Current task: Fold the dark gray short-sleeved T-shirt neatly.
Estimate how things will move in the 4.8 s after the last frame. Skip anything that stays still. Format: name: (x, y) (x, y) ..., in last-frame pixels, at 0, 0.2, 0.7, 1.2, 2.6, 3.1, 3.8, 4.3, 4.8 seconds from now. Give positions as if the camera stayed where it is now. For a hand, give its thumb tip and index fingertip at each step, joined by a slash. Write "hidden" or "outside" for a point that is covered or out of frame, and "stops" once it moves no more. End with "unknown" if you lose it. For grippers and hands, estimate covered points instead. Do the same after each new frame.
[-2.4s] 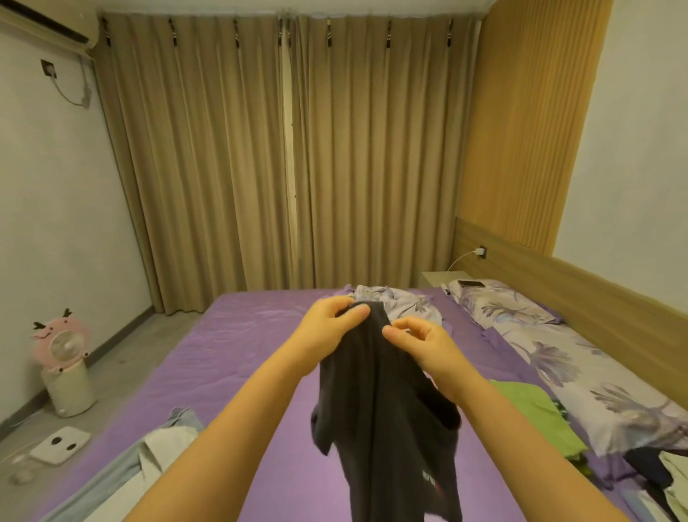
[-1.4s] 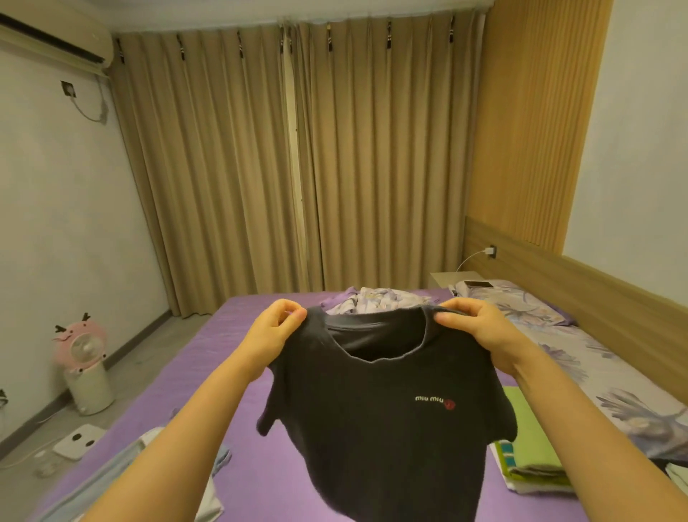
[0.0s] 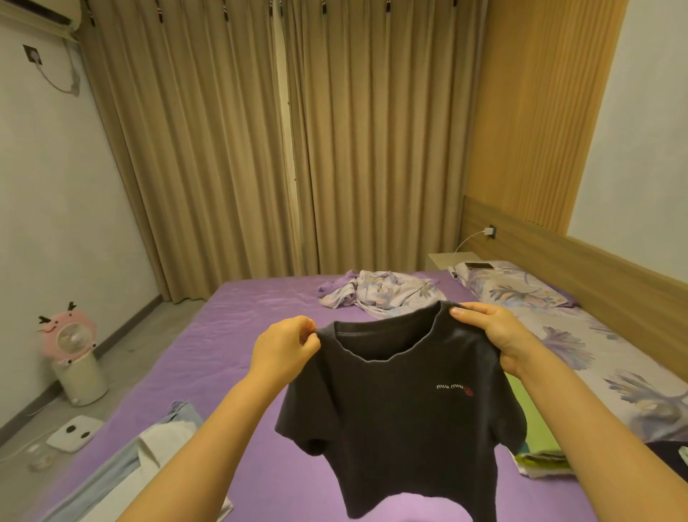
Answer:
dark gray short-sleeved T-shirt: (406, 420) (388, 413) (341, 385) (348, 373) (346, 436) (358, 507) (367, 471) (368, 470) (364, 485)
left hand: (312, 329)/(314, 325) (308, 317)/(311, 316) (292, 306)/(298, 305) (299, 321)/(303, 324) (323, 362)/(326, 368) (307, 429)/(309, 433) (354, 433)/(350, 416) (347, 433)/(338, 425) (297, 439)/(287, 436)
right hand: (449, 312)/(445, 309) (436, 305)/(433, 304) (394, 307)/(393, 308) (387, 316)/(385, 321) (398, 371)/(399, 383) (392, 449)/(396, 450) (414, 417)/(420, 419) (427, 438)/(435, 428) (330, 449)/(334, 432)

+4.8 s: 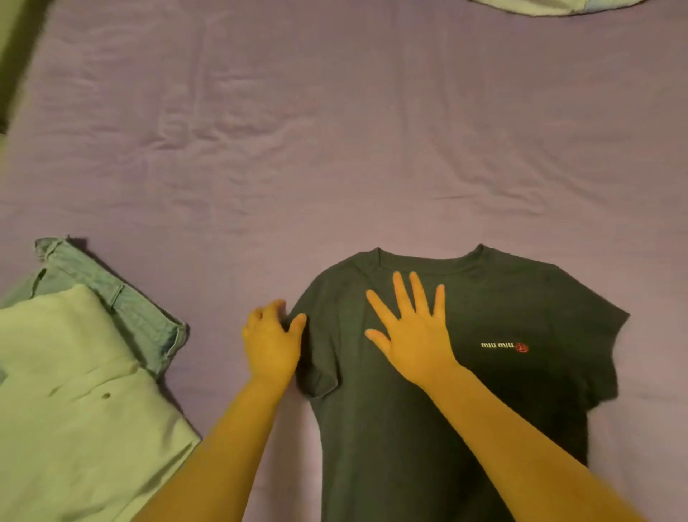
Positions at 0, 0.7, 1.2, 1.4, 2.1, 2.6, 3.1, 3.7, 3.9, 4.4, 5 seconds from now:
dark gray short-sleeved T-shirt: (446, 420) (420, 392) (425, 396) (429, 414) (431, 445) (420, 453) (430, 467) (427, 467) (425, 449) (410, 416) (418, 421)
left hand: (300, 317)/(281, 304) (273, 311)/(266, 316) (259, 281)/(269, 296) (255, 322)/(273, 339) (328, 515)/(313, 518) outside outside outside/(400, 492) (471, 466)/(472, 415) (541, 387)/(536, 308) (353, 350)/(347, 307)
right hand: (370, 334)/(375, 295) (295, 320)/(311, 265) (287, 366)/(302, 316) (302, 384)/(314, 331) outside/(488, 498) outside outside outside/(590, 510) (590, 414)/(613, 406) (572, 340)/(602, 309) (462, 333)/(490, 293)

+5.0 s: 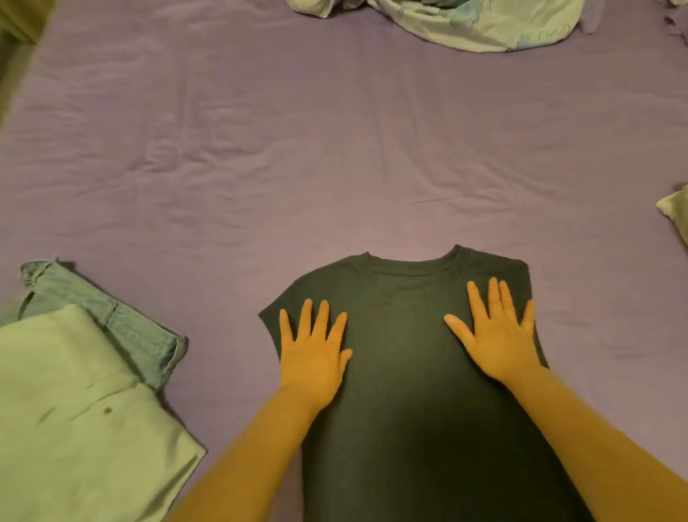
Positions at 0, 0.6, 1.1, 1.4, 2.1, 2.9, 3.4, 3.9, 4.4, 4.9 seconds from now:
dark gray short-sleeved T-shirt: (419, 404) (419, 398) (424, 404) (430, 396) (437, 437) (439, 418) (423, 353) (426, 344) (427, 337) (418, 339)
left hand: (352, 343)/(342, 304) (286, 321)/(274, 323) (334, 323)/(337, 303) (335, 317)/(340, 304) outside (357, 398)/(359, 408) (304, 301)/(309, 306) (411, 296)/(406, 273) (431, 305)/(409, 266) (468, 324)/(462, 306)
right hand: (450, 316)/(470, 280) (294, 351)/(313, 297) (356, 390)/(368, 353) (367, 404)/(382, 369) outside/(374, 511) (473, 454)/(477, 455) (473, 278)/(489, 287) (466, 275)/(474, 273) (518, 262)/(526, 253) (497, 330)/(508, 294)

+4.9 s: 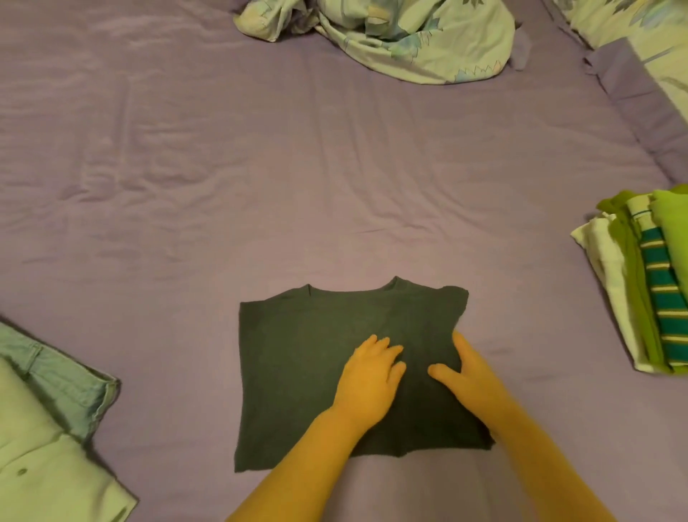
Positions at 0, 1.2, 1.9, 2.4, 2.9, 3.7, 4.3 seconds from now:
dark gray short-sleeved T-shirt: (355, 371) (269, 427) hidden hidden hidden hidden outside
left hand: (400, 356)/(397, 336) (277, 373)/(268, 362) outside unknown
right hand: (426, 361)/(439, 324) (328, 382)/(341, 354) outside unknown

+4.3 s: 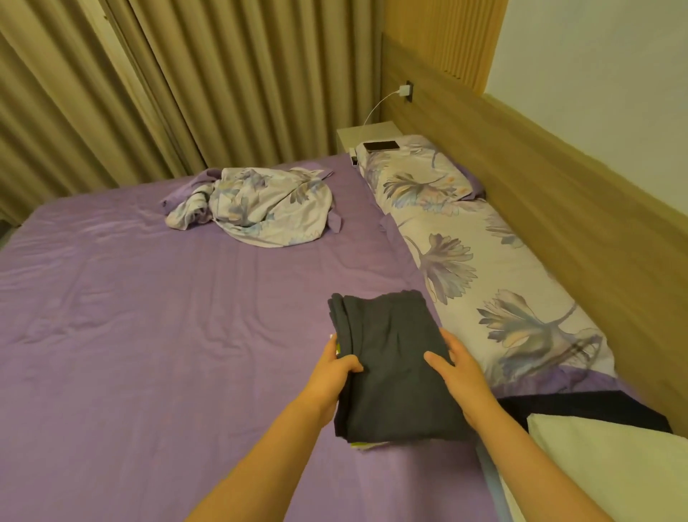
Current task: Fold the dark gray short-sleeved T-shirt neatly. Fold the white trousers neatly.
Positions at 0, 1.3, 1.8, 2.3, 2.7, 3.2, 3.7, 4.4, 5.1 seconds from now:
dark gray short-sleeved T-shirt: (396, 368) (379, 400) stops
left hand: (358, 369)/(352, 335) outside outside outside outside outside outside outside unknown
right hand: (424, 354)/(432, 329) outside outside outside outside outside outside outside unknown

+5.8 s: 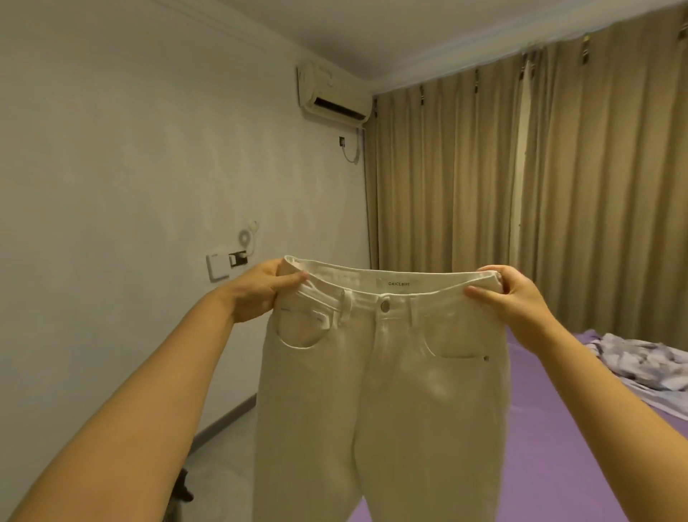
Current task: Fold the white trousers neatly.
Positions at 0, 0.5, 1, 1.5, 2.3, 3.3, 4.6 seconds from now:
white trousers: (378, 404) (525, 470) outside outside outside outside outside
left hand: (310, 272)/(314, 280) (424, 285)/(407, 289) outside outside (687, 316)/(675, 325) outside outside
right hand: (465, 290)/(473, 274) (644, 310)/(671, 312) outside outside outside outside outside

